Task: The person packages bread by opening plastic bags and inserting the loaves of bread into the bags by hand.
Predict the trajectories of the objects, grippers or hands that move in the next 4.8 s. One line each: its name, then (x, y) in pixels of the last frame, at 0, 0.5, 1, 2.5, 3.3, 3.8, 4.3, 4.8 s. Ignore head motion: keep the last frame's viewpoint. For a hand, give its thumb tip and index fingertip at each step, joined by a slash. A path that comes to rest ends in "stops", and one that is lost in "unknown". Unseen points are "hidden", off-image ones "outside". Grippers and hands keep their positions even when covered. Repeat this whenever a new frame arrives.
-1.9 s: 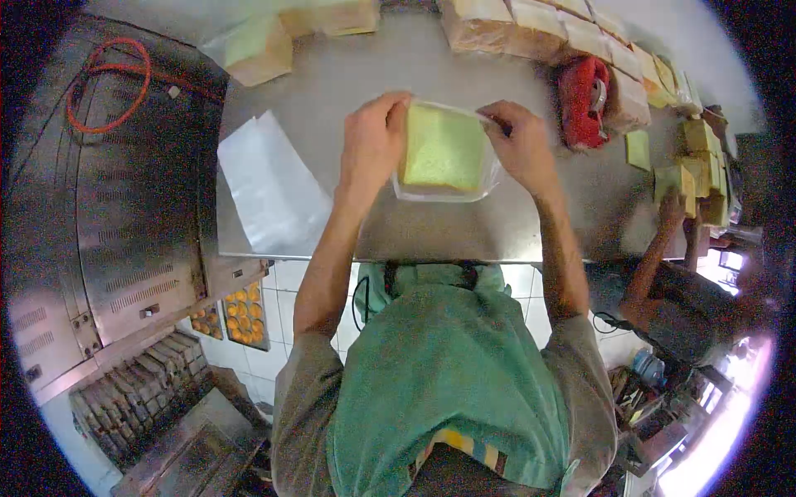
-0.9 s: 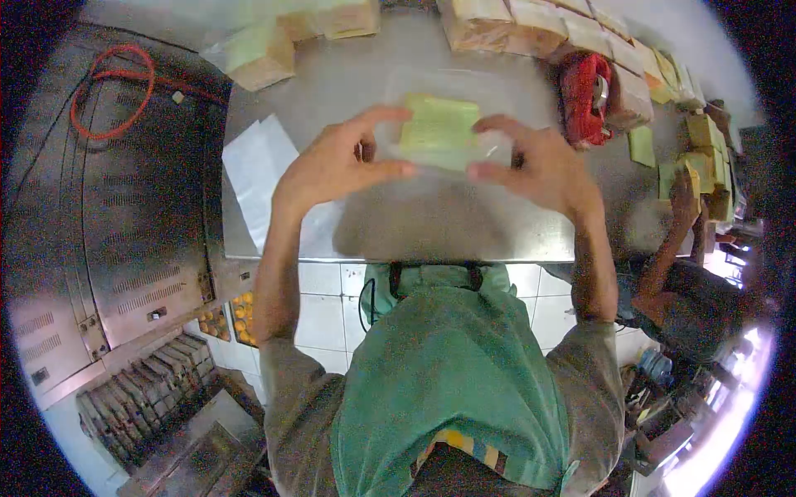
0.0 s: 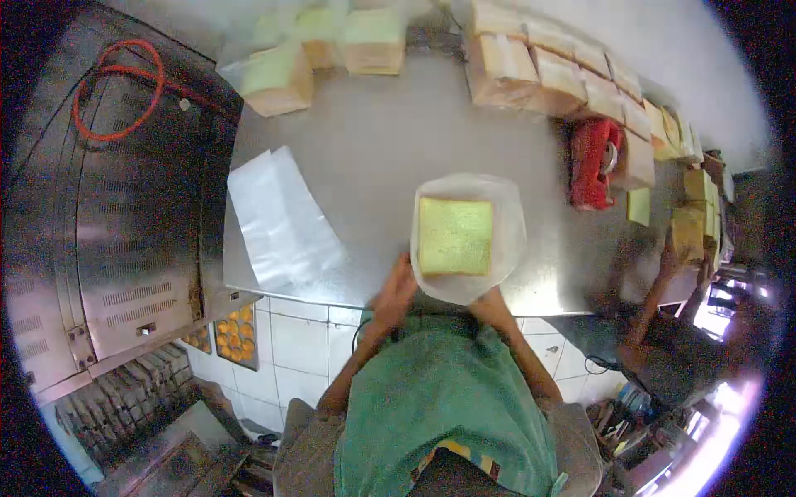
green bread loaf in a clear plastic bag: (456, 237) (451, 87) (441, 50) stops
clear plastic bag: hidden hidden hidden (280, 240) (280, 234) (290, 232) (314, 213) (334, 201)
left hand: (417, 271)/(417, 251) (409, 118)/(399, 109) (342, 157)/(376, 143) (289, 250)/(291, 243) (281, 247)/(280, 248) (289, 253)/(287, 249) (288, 246)/(271, 251) (323, 228)/(306, 216)
right hand: (453, 291)/(467, 253) (455, 134)/(471, 124) (400, 126)/(403, 111) (297, 249)/(289, 239) (301, 246)/(303, 244) (297, 232)/(303, 224) (348, 175)/(352, 169) (376, 189)/(372, 184)

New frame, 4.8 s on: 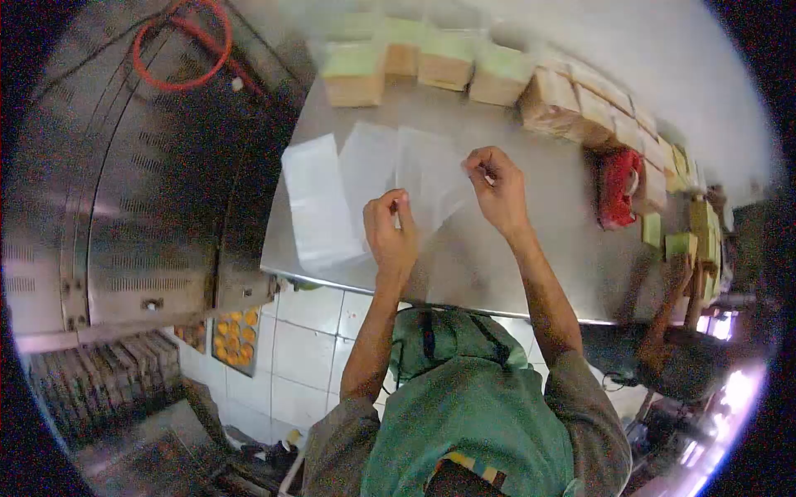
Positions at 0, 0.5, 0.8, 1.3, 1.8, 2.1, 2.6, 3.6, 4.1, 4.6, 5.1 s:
clear plastic bag: (432, 176) (484, 186) (501, 173) (496, 235) (506, 228) (513, 221) (516, 230) (477, 183) (490, 182) (486, 220) (494, 228)
left hand: (415, 201)/(396, 188) (471, 186)/(464, 177) (520, 191)/(515, 182) (456, 161)/(454, 143) (484, 181)/(481, 165) (464, 169)/(462, 166) (476, 179)/(475, 176) (427, 151)/(425, 159) (416, 158)/(416, 163) (422, 166)/(434, 169) (421, 182)/(431, 187)
right hand: (471, 171)/(472, 164) (531, 169)/(533, 161) (511, 205)/(512, 187) (541, 205)/(517, 174) (554, 214)/(520, 181) (572, 211)/(533, 175) (582, 197)/(534, 161) (519, 196)/(508, 200) (515, 218)/(507, 202) (494, 256)/(486, 222) (441, 214)/(469, 162)

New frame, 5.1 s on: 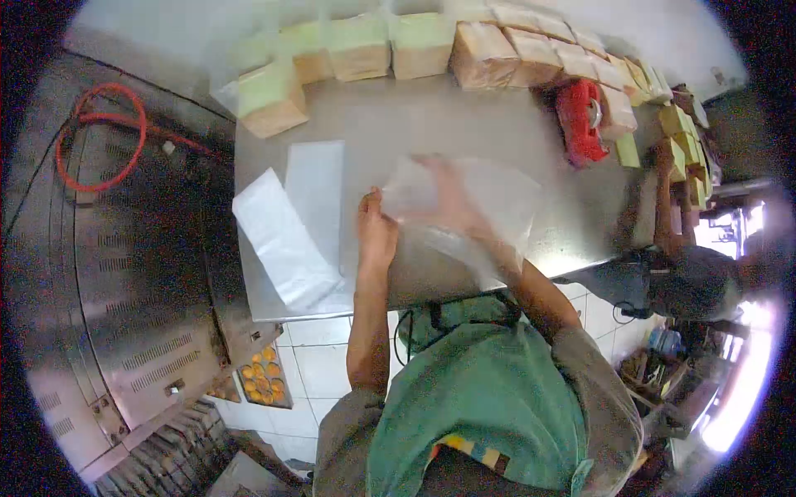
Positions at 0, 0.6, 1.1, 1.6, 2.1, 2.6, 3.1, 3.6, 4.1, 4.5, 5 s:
clear plastic bag: (463, 209) (361, 123) (347, 145) stops
green sliced bread loaf: hidden (693, 193) (693, 193) (693, 193) (689, 194) (686, 193) (686, 194) (631, 208) (514, 191) (519, 190) (508, 186)
left hand: (372, 190)/(384, 190) (280, 160)/(280, 162) (387, 200)/(366, 195) (524, 206)/(515, 201) (661, 230)/(656, 221) (667, 184)/(662, 172) (687, 180)/(680, 186) (623, 212)/(604, 207) (496, 212)/(463, 199) (495, 227)/(492, 209) (478, 177)/(461, 171)
right hand: (401, 220)/(413, 156) (499, 207)/(500, 195) (596, 241)/(593, 242) (675, 220)/(670, 221) (700, 211)/(692, 200) (693, 216)/(682, 209) (691, 207)/(682, 199) (644, 211)/(627, 206) (536, 193)/(528, 164) (549, 201)/(541, 183) (522, 152)/(513, 142)

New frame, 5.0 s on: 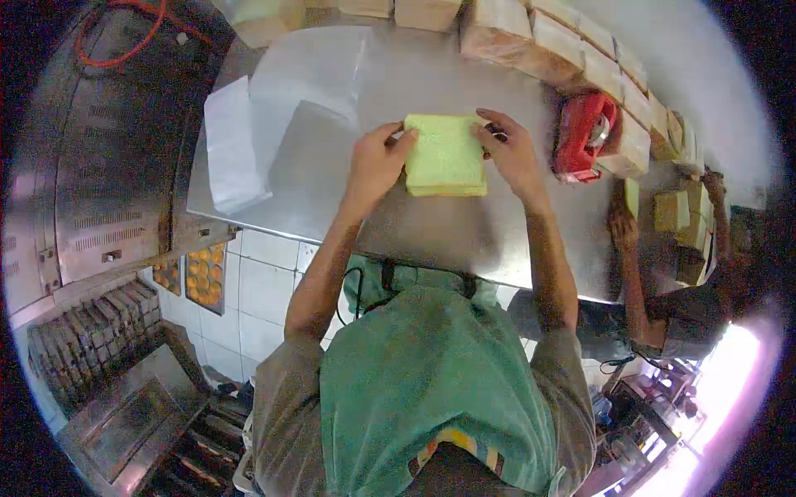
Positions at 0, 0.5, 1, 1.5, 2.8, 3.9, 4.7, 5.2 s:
clear plastic bag: (313, 71) (313, 71) (313, 71) (350, 93) (471, 252) (445, 82) (420, 108) (453, 173)
left hand: (414, 133)/(403, 124) (422, 147)/(407, 126) (378, 114)/(350, 105) (323, 100)/(308, 74) (402, 178)/(418, 167) (385, 123)/(401, 119) (402, 169)/(408, 162) (399, 148)/(406, 148)
right hand: (478, 126)/(478, 115) (484, 135)/(483, 124) (501, 152)/(501, 141) (428, 179)/(430, 139) (546, 176)/(516, 164) (507, 122)/(486, 115) (497, 172)/(482, 163) (481, 166)/(480, 148)

